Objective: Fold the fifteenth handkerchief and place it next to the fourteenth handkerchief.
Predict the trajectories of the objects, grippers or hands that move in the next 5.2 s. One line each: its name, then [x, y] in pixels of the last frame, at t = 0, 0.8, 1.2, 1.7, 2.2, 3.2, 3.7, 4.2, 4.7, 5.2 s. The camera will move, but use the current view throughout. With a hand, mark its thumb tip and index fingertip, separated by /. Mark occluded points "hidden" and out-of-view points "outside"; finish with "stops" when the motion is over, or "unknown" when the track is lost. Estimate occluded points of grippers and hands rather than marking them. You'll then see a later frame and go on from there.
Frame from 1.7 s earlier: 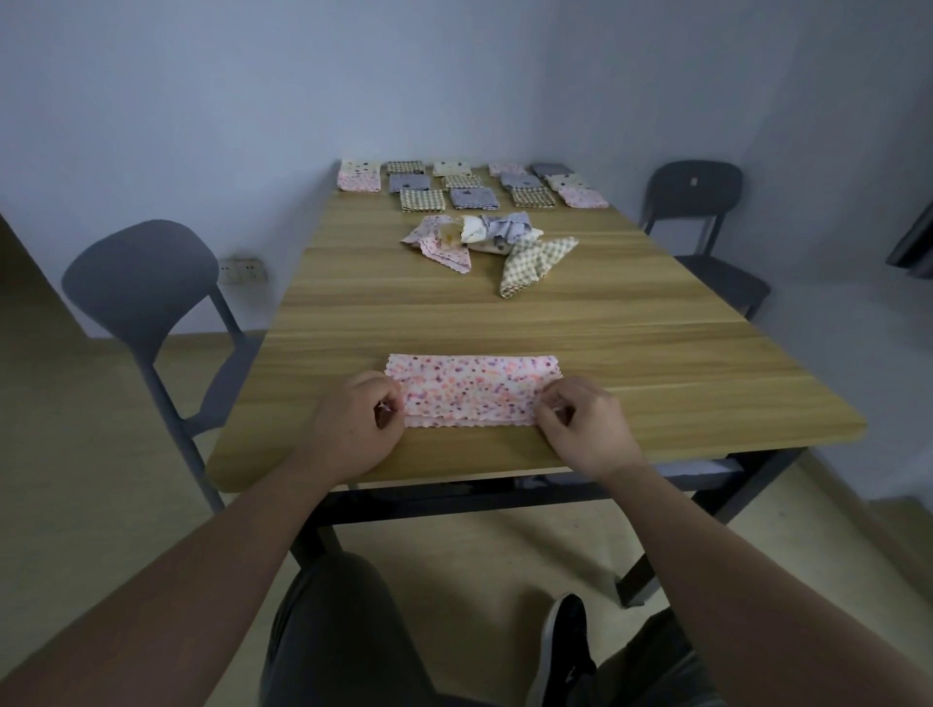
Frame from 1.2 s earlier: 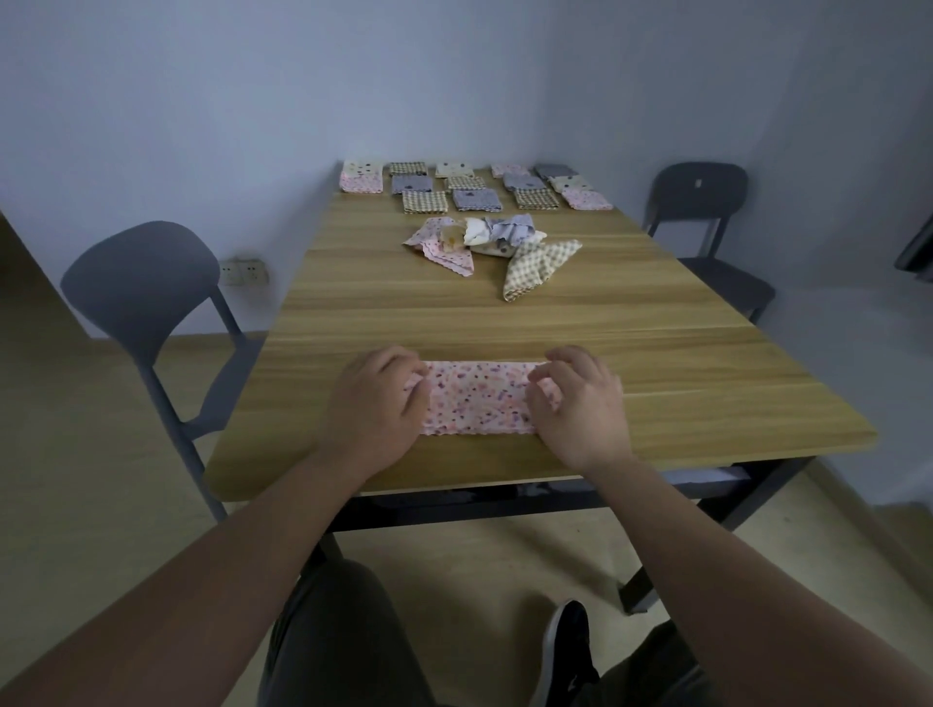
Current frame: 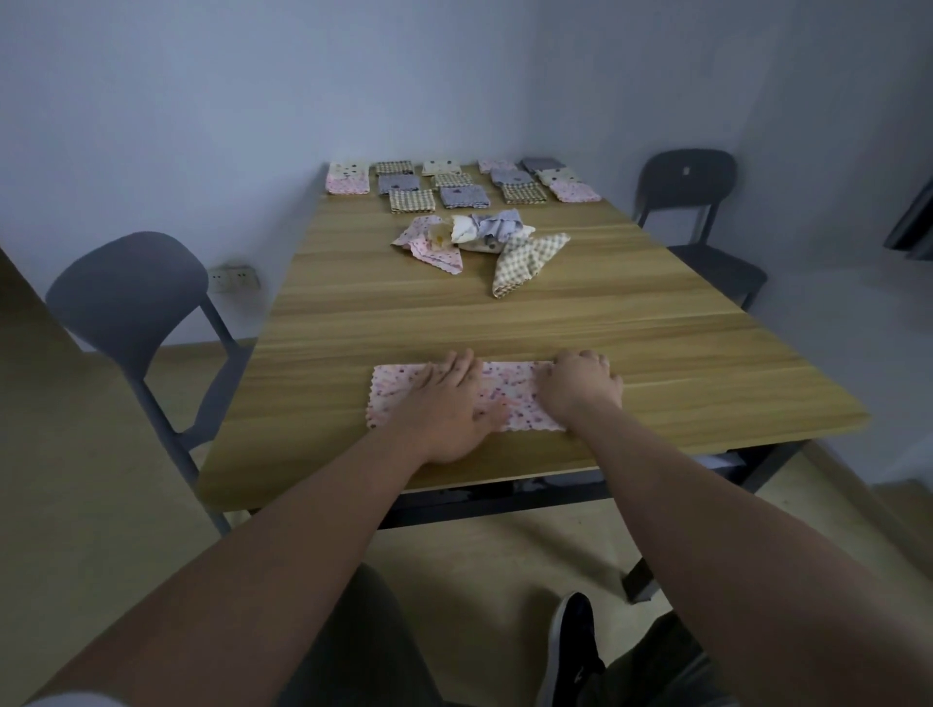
pink floral handkerchief: [488, 394] [492, 388] [515, 386] [451, 404] [415, 411] [436, 405] [443, 402] [442, 402] [498, 345] [902, 94]
left hand: [504, 402]/[475, 351] [527, 425]/[481, 360] [555, 425]/[502, 359] [402, 374]/[403, 353] [387, 392]/[402, 369] [420, 403]/[424, 365] [420, 405]/[415, 360] [419, 372]/[418, 349] [496, 321]/[502, 311] [840, 67]/[860, 63]
right hand: [550, 364]/[567, 365] [536, 344]/[545, 367] [558, 328]/[567, 350] [473, 320]/[489, 347] [434, 379]/[432, 392] [449, 396]/[457, 366] [471, 391]/[487, 363] [483, 387]/[486, 409] [513, 312]/[512, 311] [892, 81]/[907, 107]

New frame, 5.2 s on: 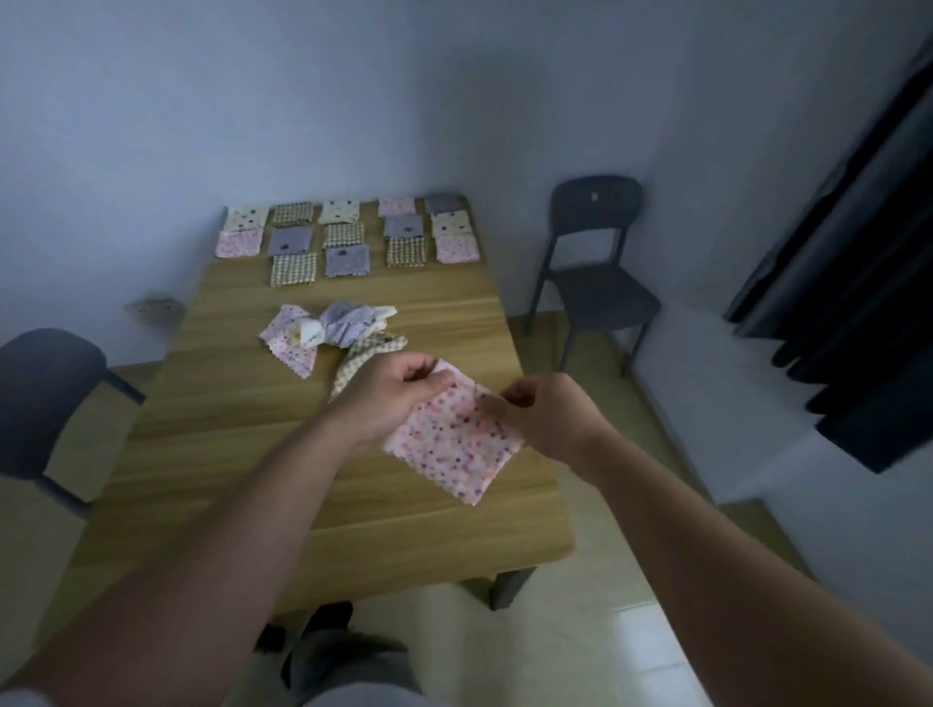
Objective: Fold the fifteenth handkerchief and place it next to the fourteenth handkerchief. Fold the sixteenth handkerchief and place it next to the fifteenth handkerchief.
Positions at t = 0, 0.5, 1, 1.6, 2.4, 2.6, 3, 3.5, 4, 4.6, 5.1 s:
pink floral handkerchief: [453, 434] [628, 368] [660, 293] [551, 240] [414, 268] [409, 274] [406, 278] stops
left hand: [445, 379]/[440, 395] [602, 314]/[606, 328] [649, 282]/[616, 270] [535, 253]/[529, 234] [388, 275]/[392, 264] [385, 283]/[386, 270] [387, 286]/[380, 273] [379, 299]/[365, 298] [413, 336]/[402, 333] [450, 394]/[441, 391] [409, 462]/[408, 451]
right hand: [473, 401]/[484, 420] [657, 357]/[651, 356] [680, 274]/[677, 278] [569, 240]/[566, 232] [437, 268]/[429, 272] [429, 280]/[423, 279] [422, 281]/[418, 285] [408, 284]/[399, 287] [429, 300]/[418, 308] [466, 357]/[447, 364] [458, 426]/[443, 422]

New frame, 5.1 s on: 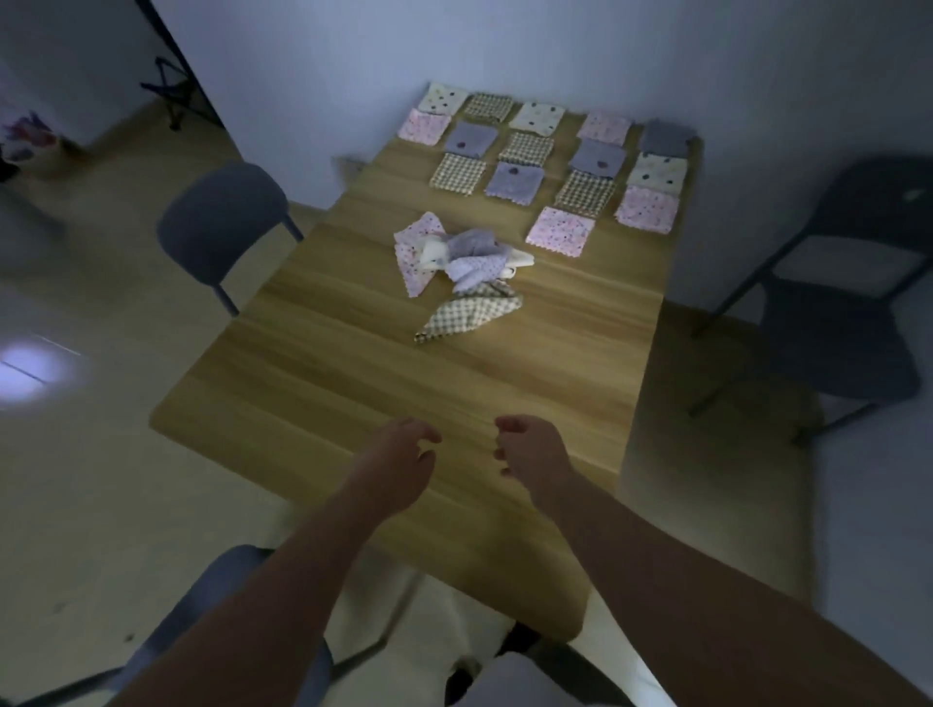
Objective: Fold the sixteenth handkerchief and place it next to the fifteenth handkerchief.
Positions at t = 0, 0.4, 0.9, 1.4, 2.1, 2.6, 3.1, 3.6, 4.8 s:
brown gingham handkerchief: [471, 311] [471, 311] [471, 311] [471, 311] [465, 313] [427, 338] [403, 342] [404, 344] [378, 412]
left hand: [429, 453]/[436, 440] [388, 423]/[397, 410] [386, 344]/[397, 342] [413, 334]/[413, 331] [413, 340]/[425, 332] [385, 350]/[387, 345] [358, 318]/[365, 316] [337, 272]/[360, 276] [299, 400]/[308, 392]
right hand: [504, 440]/[494, 426] [468, 405]/[461, 394] [454, 371]/[456, 362] [450, 355]/[451, 341] [423, 388]/[429, 370] [402, 384]/[413, 366] [394, 348]/[401, 343] [402, 336]/[406, 329] [379, 449]/[376, 452]

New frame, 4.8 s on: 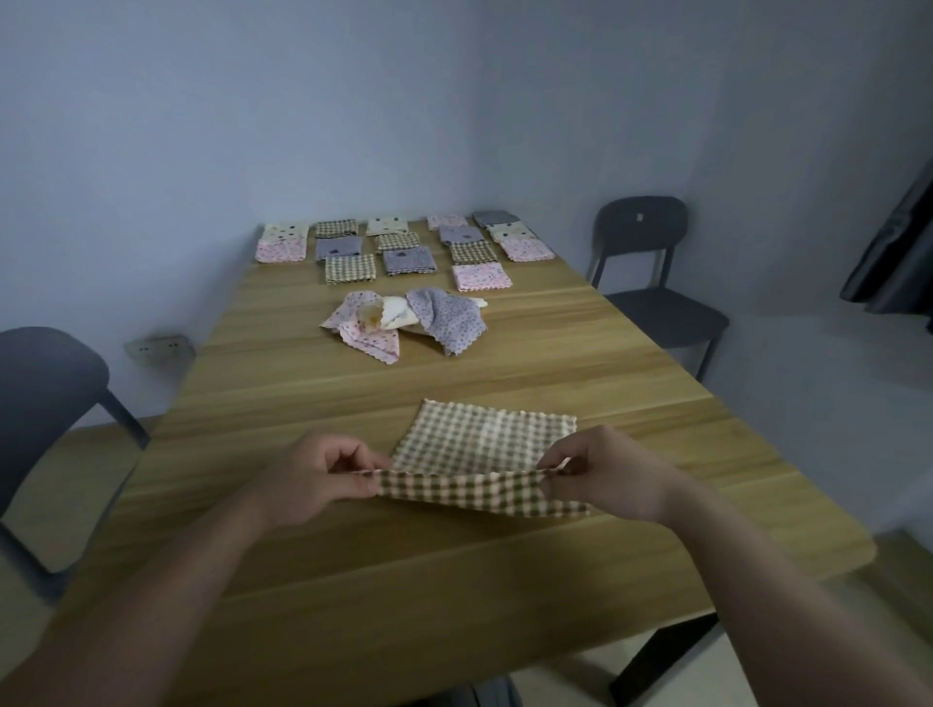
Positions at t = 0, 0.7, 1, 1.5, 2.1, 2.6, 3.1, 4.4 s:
brown gingham handkerchief: [483, 459] [487, 474] [488, 476] [486, 464] [487, 429] [497, 403] [493, 454] [504, 465]
left hand: [381, 490]/[374, 486] [424, 430]/[423, 429] [428, 432]/[440, 406] [435, 413]/[434, 408] [430, 374]/[434, 371] [434, 372]/[440, 364] [423, 473]/[437, 463] [464, 440]/[452, 407]
right hand: [539, 482]/[539, 486] [553, 440]/[555, 442] [546, 447]/[551, 436] [551, 423]/[548, 415] [562, 405]/[558, 404] [568, 376]/[566, 384] [565, 484]/[562, 481] [544, 442]/[558, 418]

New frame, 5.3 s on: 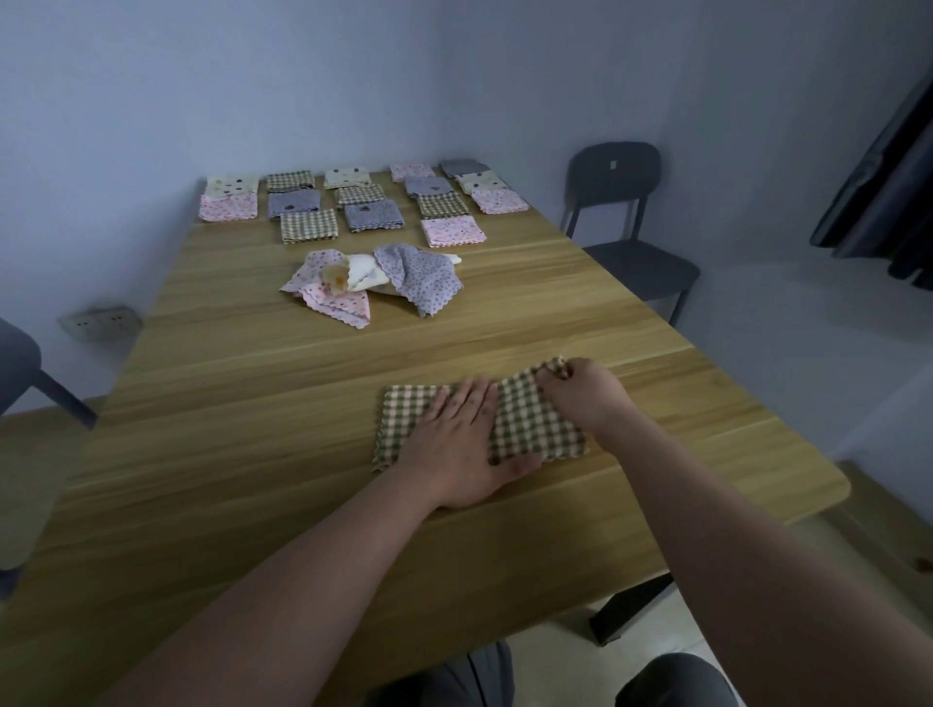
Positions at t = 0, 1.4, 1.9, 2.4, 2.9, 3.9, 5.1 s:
brown gingham handkerchief: [499, 420] [427, 441] [423, 443] [446, 436] [447, 437] outside [724, 124]
left hand: [539, 456]/[493, 381] [388, 411]/[399, 386] [384, 393]/[396, 378] [428, 418]/[438, 384] [424, 397]/[437, 391] outside/[893, 40] [707, 132]/[698, 115]
right hand: [542, 371]/[553, 379] [437, 402]/[445, 384] [414, 381]/[426, 386] [460, 411]/[456, 387] [477, 396]/[472, 367] outside [758, 133]/[725, 133]

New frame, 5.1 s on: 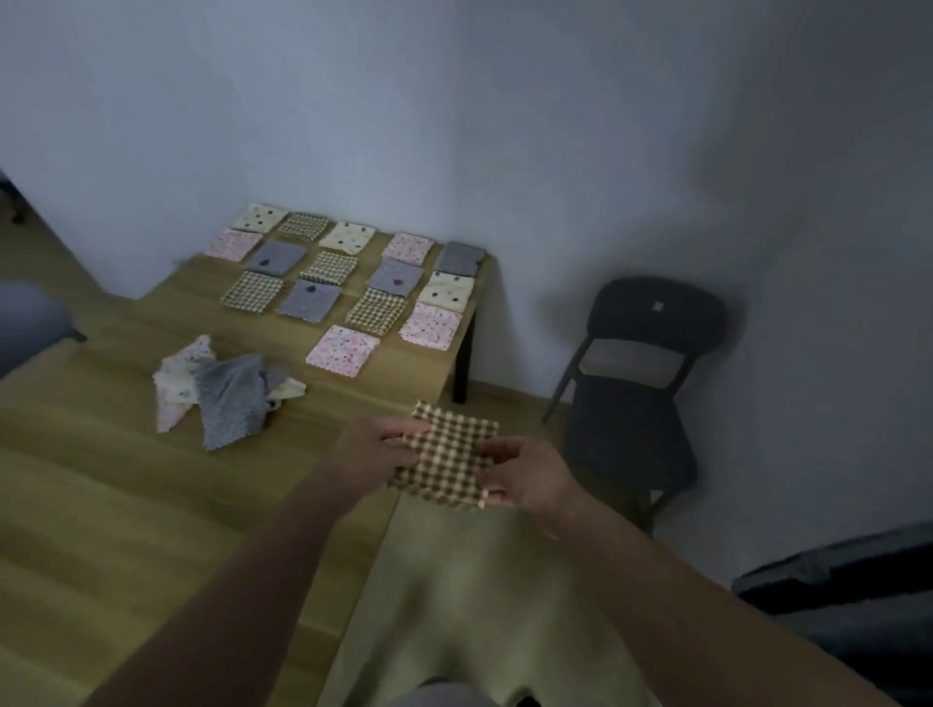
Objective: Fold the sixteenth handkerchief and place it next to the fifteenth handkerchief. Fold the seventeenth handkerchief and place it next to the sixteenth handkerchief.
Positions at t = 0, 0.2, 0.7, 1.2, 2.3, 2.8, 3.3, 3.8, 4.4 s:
brown gingham handkerchief: [445, 455] [440, 416] [415, 355] [414, 363] stops
left hand: [414, 456]/[430, 427] [406, 416]/[420, 394] [388, 352]/[400, 338] [394, 365]/[399, 349] [270, 494]/[273, 484] [147, 561]/[159, 544] [81, 572]/[102, 551] [130, 468]/[147, 468] [149, 439]/[153, 445]
right hand: [480, 487]/[475, 454] [469, 447]/[461, 417] [433, 375]/[429, 362] [423, 373]/[425, 372] [326, 461]/[315, 457] [234, 542]/[233, 528] [181, 531]/[193, 510] [175, 488]/[198, 467] [208, 444]/[226, 438]

